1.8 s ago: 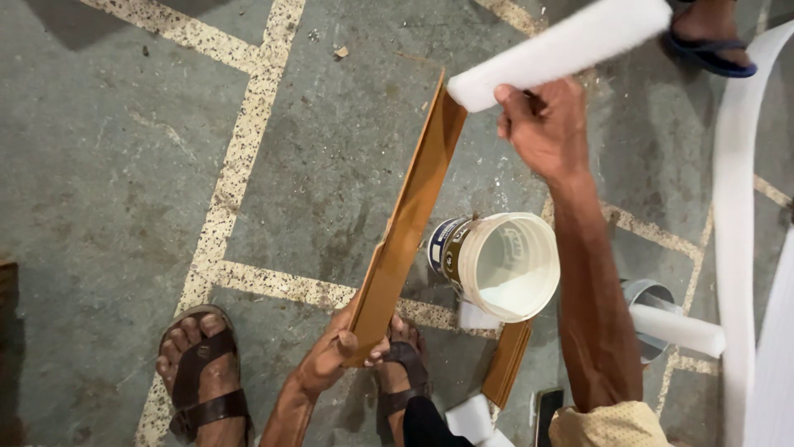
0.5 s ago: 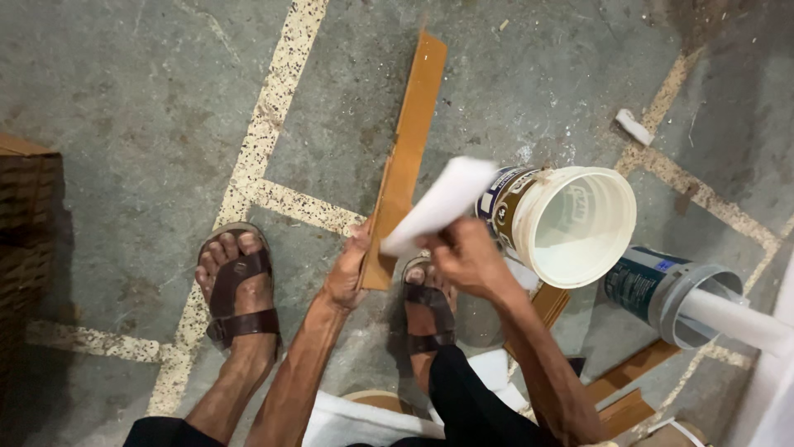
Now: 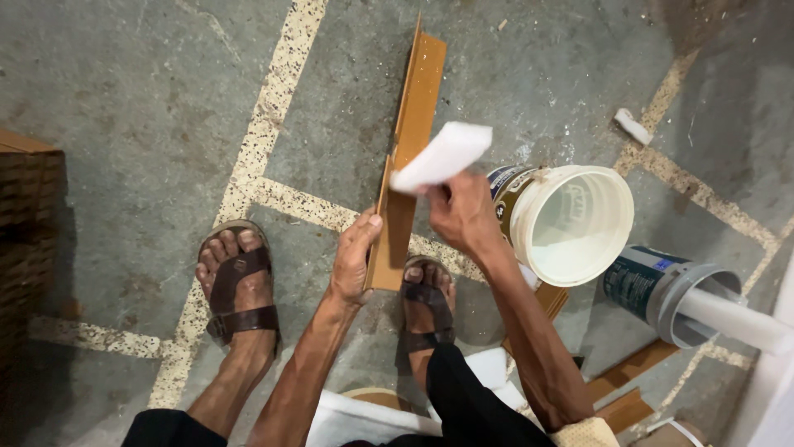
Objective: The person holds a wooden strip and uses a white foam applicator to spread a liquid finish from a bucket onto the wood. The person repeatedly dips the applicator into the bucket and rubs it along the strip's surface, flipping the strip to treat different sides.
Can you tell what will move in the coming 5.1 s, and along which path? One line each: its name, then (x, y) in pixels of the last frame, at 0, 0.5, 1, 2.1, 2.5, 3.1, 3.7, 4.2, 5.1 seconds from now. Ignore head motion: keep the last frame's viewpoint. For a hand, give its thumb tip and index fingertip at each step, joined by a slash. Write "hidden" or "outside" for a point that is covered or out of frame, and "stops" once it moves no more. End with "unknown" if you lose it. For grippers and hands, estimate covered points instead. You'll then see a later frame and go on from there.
notched wooden angle strip: (407, 159) (411, 154) (417, 155) (436, 147) (430, 148) (420, 147) (422, 156) (418, 156) (417, 144)
white foam applicator: (443, 156) (651, 268) (582, 208) (489, 238) (481, 148) (473, 77) (467, 208) (540, 174) (473, 220)
left hand: (376, 217)/(395, 201) (371, 211)/(403, 196) (378, 224)/(402, 237) (421, 244)/(436, 234) (408, 238)/(423, 249) (392, 232)/(418, 238) (386, 236)/(401, 259) (390, 228)/(414, 234) (392, 225)/(409, 225)
right hand: (432, 188)/(419, 179) (569, 249)/(577, 228) (547, 211)/(557, 194) (444, 248)/(448, 230) (453, 163)/(457, 151) (451, 115)/(450, 108) (455, 238)/(434, 233) (478, 209)/(473, 211) (448, 238)/(429, 230)

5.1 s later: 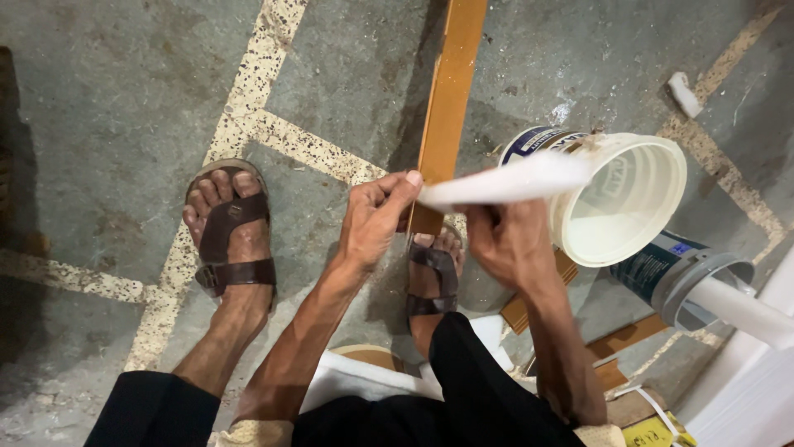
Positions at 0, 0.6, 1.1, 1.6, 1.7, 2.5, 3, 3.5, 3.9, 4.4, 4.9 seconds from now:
notched wooden angle strip: (452, 87) (430, 77) (423, 82) (350, 195) (335, 170) (520, 21) outside (436, 98) (408, 97) (408, 89) (425, 119)
white foam applicator: (506, 183) (562, 156) (605, 234) (677, 227) (679, 215) (630, 238) (582, 138) (781, 170) (697, 218) (675, 177) (644, 222)
left hand: (412, 178)/(429, 180) (362, 160)/(379, 138) (353, 157)/(372, 142) (137, 193)/(240, 166) (112, 196)/(231, 180) (449, 121)/(481, 21) (440, 81)/(458, 52) (407, 69)/(437, 81) (373, 156)/(399, 166) (378, 165)/(400, 170) (399, 194)/(410, 164)
right hand: (475, 200)/(455, 189) (504, 177)/(488, 195) (554, 276)/(552, 249) (597, 244)/(595, 225) (593, 234)/(599, 217) (545, 157)/(596, 135) (507, 116)/(530, 109) (662, 145)/(680, 136) (641, 209)/(660, 201) (620, 187)/(629, 181) (643, 249)/(628, 248)

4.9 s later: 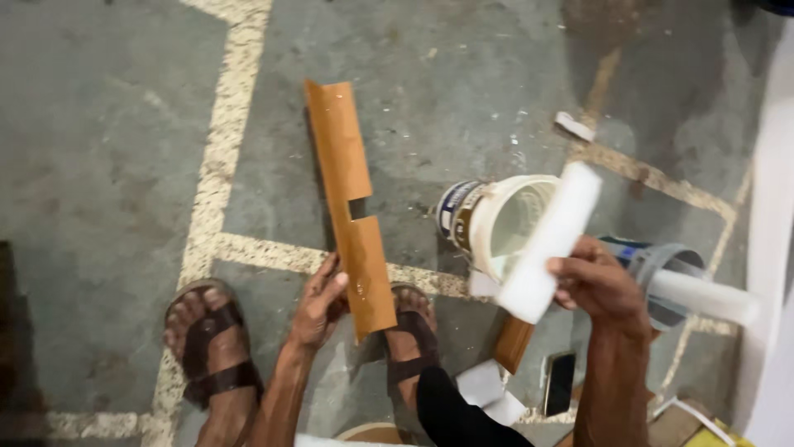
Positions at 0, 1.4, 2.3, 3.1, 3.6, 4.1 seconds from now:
notched wooden angle strip: (349, 211) (325, 226) (364, 206) (400, 207) (409, 214) (401, 210)
white foam applicator: (550, 242) (397, 30) (539, 56) (575, 150) (629, 148) (504, 257)
left hand: (342, 279)/(351, 250) (310, 288)/(331, 270) (336, 306)/(340, 252) (359, 319)/(367, 258) (360, 314)/(373, 256) (353, 316)/(365, 256)
right hand: (558, 265)/(547, 268) (363, 76)/(368, 70) (462, 81)/(465, 70) (483, 151)/(485, 136) (556, 106)/(560, 74) (472, 247)/(460, 226)

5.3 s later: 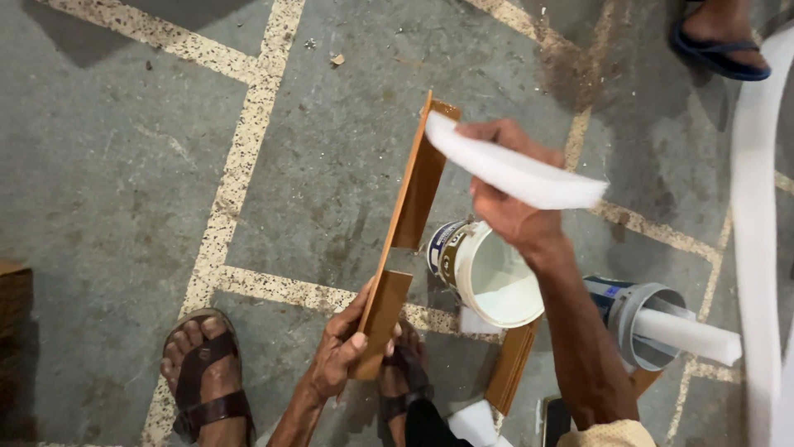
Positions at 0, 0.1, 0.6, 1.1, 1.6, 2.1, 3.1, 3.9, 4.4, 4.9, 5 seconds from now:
notched wooden angle strip: (399, 242) (395, 239) (372, 227) (374, 222) (365, 231) (371, 230) (357, 237) (354, 239) (350, 245) (353, 239) (356, 237)
white foam applicator: (515, 168) (487, 185) (489, 230) (460, 199) (507, 153) (476, 176) (412, 207) (377, 258) (445, 277) (414, 264) (390, 272)
left hand: (364, 338)/(376, 283) (360, 335)/(373, 280) (348, 319)/(362, 272) (350, 318)/(363, 270) (338, 317)/(374, 289) (340, 321)/(377, 291) (338, 305)/(351, 265) (341, 297)/(362, 305) (337, 295)/(355, 283) (344, 295)/(354, 282) (348, 295)/(356, 282)
right hand: (476, 164)/(466, 142) (455, 183)/(443, 166) (437, 245)/(430, 232) (421, 226)/(415, 221) (456, 169)/(452, 178) (447, 184)/(442, 197) (390, 225)/(382, 223) (379, 269)/(363, 262) (410, 283)/(401, 273) (394, 261)/(386, 253) (372, 273)/(369, 258)

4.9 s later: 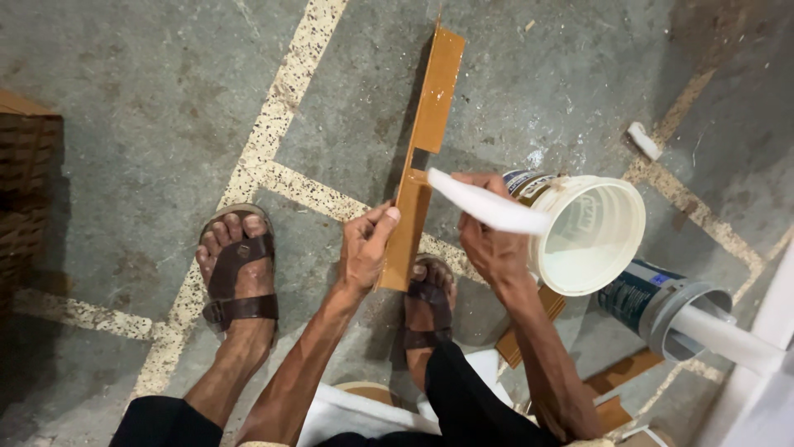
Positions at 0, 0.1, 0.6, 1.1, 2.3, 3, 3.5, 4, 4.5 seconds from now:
notched wooden angle strip: (418, 155) (422, 155) (419, 154) (424, 147) (406, 122) (406, 114) (408, 111) (402, 110) (399, 104)
white foam applicator: (488, 204) (462, 206) (458, 188) (461, 165) (442, 274) (444, 227) (524, 154) (465, 235) (478, 208)
left hand: (394, 214)/(404, 203) (398, 215)/(406, 203) (394, 215)/(403, 204) (395, 206)/(407, 211) (384, 162)/(400, 161) (385, 155)/(402, 155) (383, 153)/(403, 157) (375, 151)/(393, 150) (371, 150)/(375, 127)
right hand: (466, 195)/(461, 183) (441, 201)/(443, 183) (465, 183)/(453, 169) (448, 180)/(435, 170) (408, 267)/(414, 238) (416, 232)/(413, 204) (480, 150)/(475, 139) (446, 247)/(432, 238) (446, 221)/(436, 208)

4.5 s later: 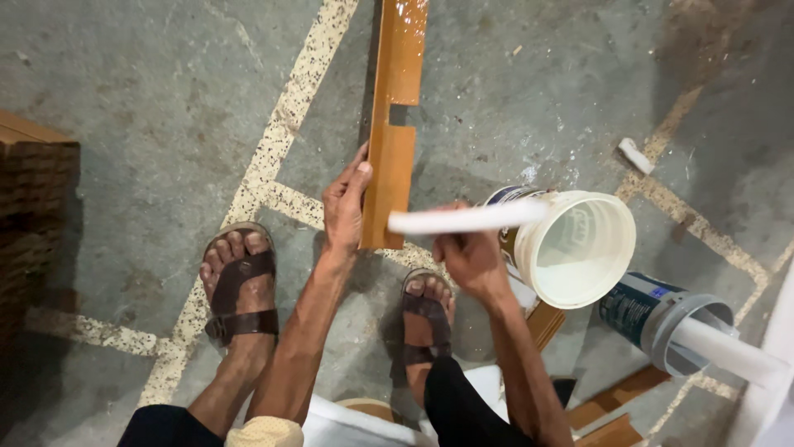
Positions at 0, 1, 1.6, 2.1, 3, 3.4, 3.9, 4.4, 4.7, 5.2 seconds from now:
notched wooden angle strip: (392, 124) (598, 1) (598, 1) (598, 1) (598, 1) (598, 1) (598, 1) hidden hidden hidden
white foam applicator: (468, 219) (705, 361) (615, 270) outside (723, 275) (656, 210) (528, 207) (546, 206) (671, 300) (673, 254)
notched wooden angle strip: (543, 323) (543, 323) (543, 323) (757, 382) (485, 250) (427, 164) (393, 89) (415, 81) (385, 167) (399, 176)
left hand: (365, 167)/(370, 147) (409, 126)/(420, 121) (382, 177)/(397, 173) (632, 292)/(616, 205) (497, 281)/(503, 259) (479, 216)/(465, 198) (498, 212)/(489, 180) (451, 189)/(439, 166) (397, 188)/(430, 172) (425, 270)/(441, 238)
right hand: (438, 232)/(428, 219) (676, 323)/(687, 321) (598, 272)/(646, 266) outside (728, 289)/(745, 168) (647, 219)/(712, 170) (486, 249)/(587, 182) (494, 238)/(615, 202) (663, 290)/(712, 262) (639, 260)/(649, 251)

